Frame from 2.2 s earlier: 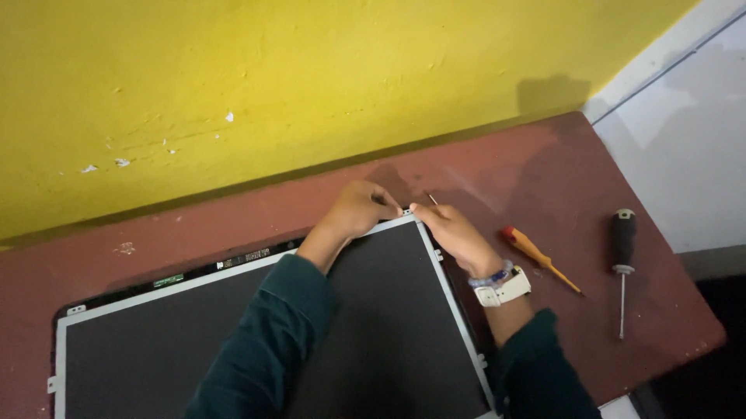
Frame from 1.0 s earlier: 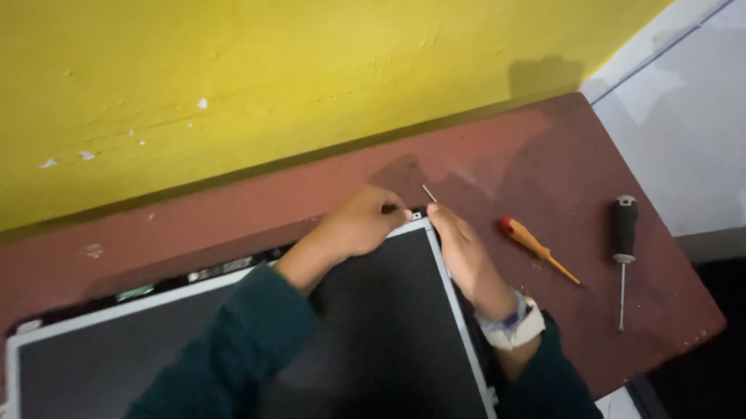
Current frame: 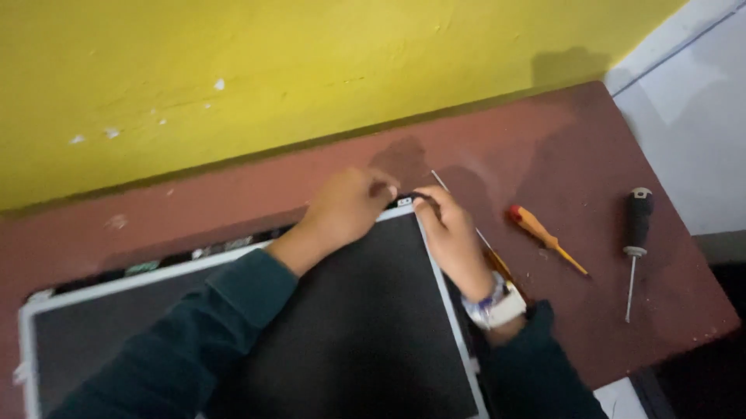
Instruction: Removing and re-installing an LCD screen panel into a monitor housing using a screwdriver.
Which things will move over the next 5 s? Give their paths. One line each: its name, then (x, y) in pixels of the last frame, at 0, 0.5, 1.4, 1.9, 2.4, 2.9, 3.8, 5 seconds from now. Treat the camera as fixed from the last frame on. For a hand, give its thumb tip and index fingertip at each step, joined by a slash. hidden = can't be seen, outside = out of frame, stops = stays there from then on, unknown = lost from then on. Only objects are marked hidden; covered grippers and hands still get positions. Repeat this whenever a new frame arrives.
LCD panel in black housing: (256, 343) (282, 357) (287, 293) (261, 328) (289, 305) stops
long screwdriver with translucent amber handle: (480, 237) (480, 237) (480, 237) (480, 237) (480, 237) (530, 232) (550, 269) (534, 248)
left hand: (393, 188)/(398, 189) outside outside outside outside outside outside outside
right hand: (418, 201)/(412, 196) (481, 336)/(477, 291) outside/(392, 404) outside/(491, 375) (506, 300)/(513, 286) (554, 292)/(551, 285) (555, 285)/(544, 276) (552, 293)/(542, 283)

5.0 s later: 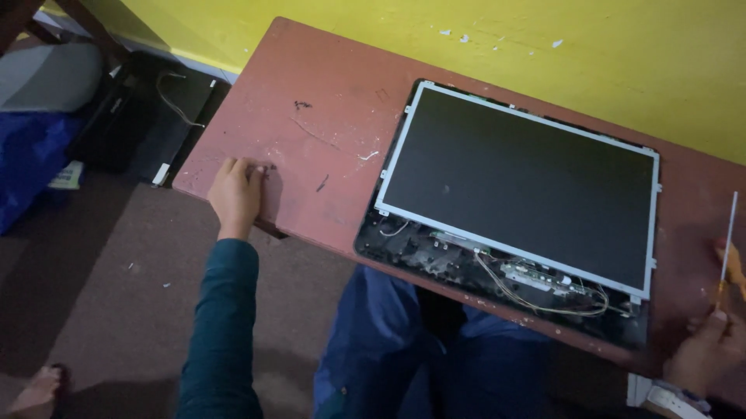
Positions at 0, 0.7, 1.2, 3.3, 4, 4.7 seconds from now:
long screwdriver with translucent amber handle: (723, 279) (732, 279) (733, 282) hidden (400, 128) (387, 114)
left hand: (258, 166)/(257, 167) (257, 163)/(251, 166) (255, 163)/(253, 166) (197, 104)/(211, 110) (204, 106)/(217, 112) (254, 119)/(247, 114)
right hand: (721, 315)/(712, 307) (728, 323)/(719, 317) (733, 324)/(723, 317) unknown

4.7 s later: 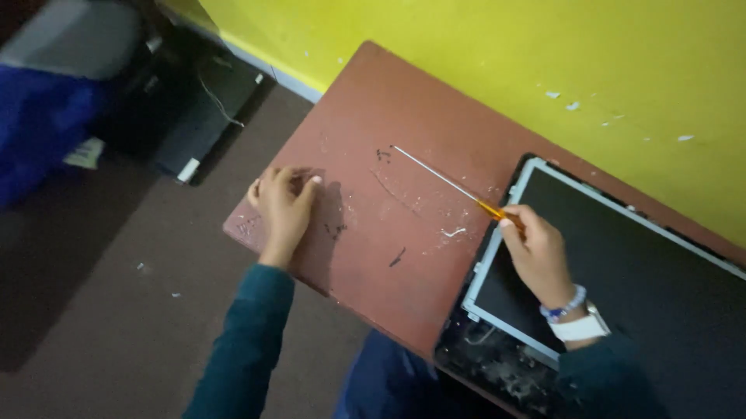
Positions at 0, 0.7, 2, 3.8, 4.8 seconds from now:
long screwdriver with translucent amber handle: (469, 196) (469, 195) (483, 204) outside outside
left hand: (317, 179)/(310, 171) (385, 156)/(388, 148) (375, 161)/(379, 146) outside outside
right hand: (504, 221)/(503, 210) (501, 222)/(501, 209) (517, 235)/(515, 221) outside outside

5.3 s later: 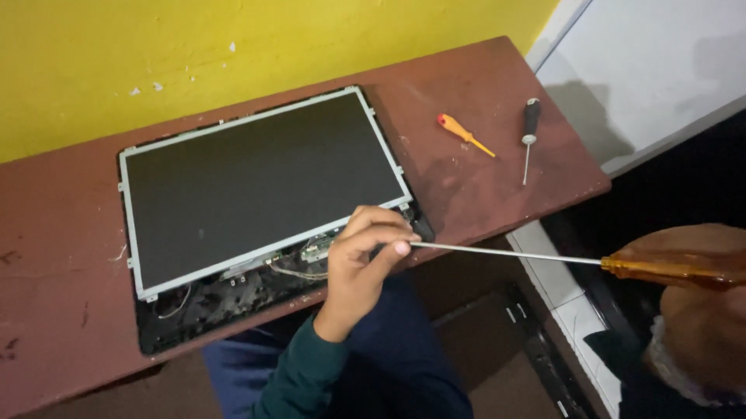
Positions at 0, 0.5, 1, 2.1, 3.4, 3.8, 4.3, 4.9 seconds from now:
long screwdriver with translucent amber handle: (594, 263) (584, 242) (462, 165) (449, 163) (430, 179) (427, 181) (444, 190) (446, 174)
small black screw: (409, 243) (427, 235) (415, 228) (418, 226) (411, 226) (411, 228) (414, 227) hidden
left hand: (408, 240)/(417, 240) (424, 237)/(434, 234) (414, 225)/(415, 223) (421, 221)/(419, 215) (415, 219)/(414, 216) (414, 219)/(416, 219) (417, 220)/(418, 220) (380, 214)/(383, 194)
right hand: (688, 239)/outside (664, 238)/(696, 213) (448, 160)/(467, 137) (436, 161)/(450, 143) (405, 198)/(407, 193) (402, 196)/(403, 190) (419, 202)/(407, 182) (420, 200)/(428, 200)

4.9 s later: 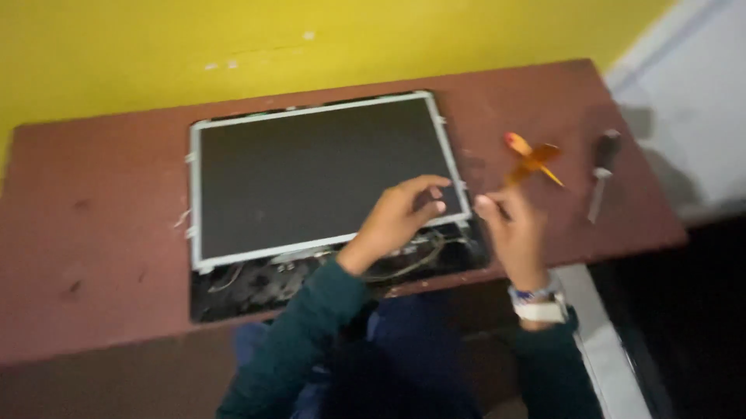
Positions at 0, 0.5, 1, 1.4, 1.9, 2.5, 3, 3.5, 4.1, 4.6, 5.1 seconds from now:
long screwdriver with translucent amber handle: (513, 178) (515, 227) (492, 233) (481, 248) (306, 399) (325, 399) (322, 404) (321, 406) (326, 374) (228, 244) (162, 224)
small black screw: hidden hidden hidden hidden (202, 316) (223, 313) (221, 312) (223, 302) (221, 275) hidden hidden
left hand: (438, 210)/(444, 189) (72, 225)/(73, 217) (79, 184)/(92, 190) (69, 182)/(75, 198) (194, 312)/(201, 326) (223, 312)/(225, 318) (221, 313)/(225, 322) (224, 305)/(231, 308) (240, 279)/(247, 278) (188, 263)/(182, 254) (181, 263)/(181, 260)
right hand: (479, 201)/(487, 202) (495, 222)/(513, 224) (471, 225)/(486, 227) (447, 242)/(446, 243) (302, 408)/(318, 404) (318, 408)/(336, 404) (313, 408)/(325, 406) (305, 402)/(310, 402) (287, 344)/(282, 346) (184, 261)/(198, 256) (157, 257)/(171, 254)

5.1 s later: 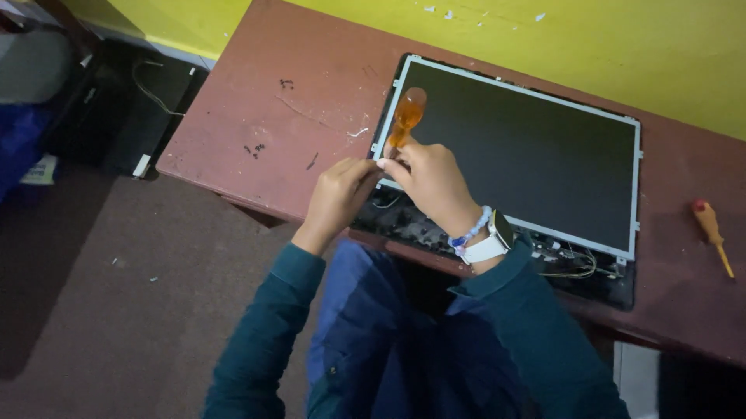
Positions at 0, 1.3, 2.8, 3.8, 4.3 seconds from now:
long screwdriver with translucent amber handle: (400, 134) (398, 136) (402, 141) (414, 143) (408, 143)
left hand: (379, 173)/(381, 171) (378, 172)/(381, 171) (377, 189)/(377, 185) stops

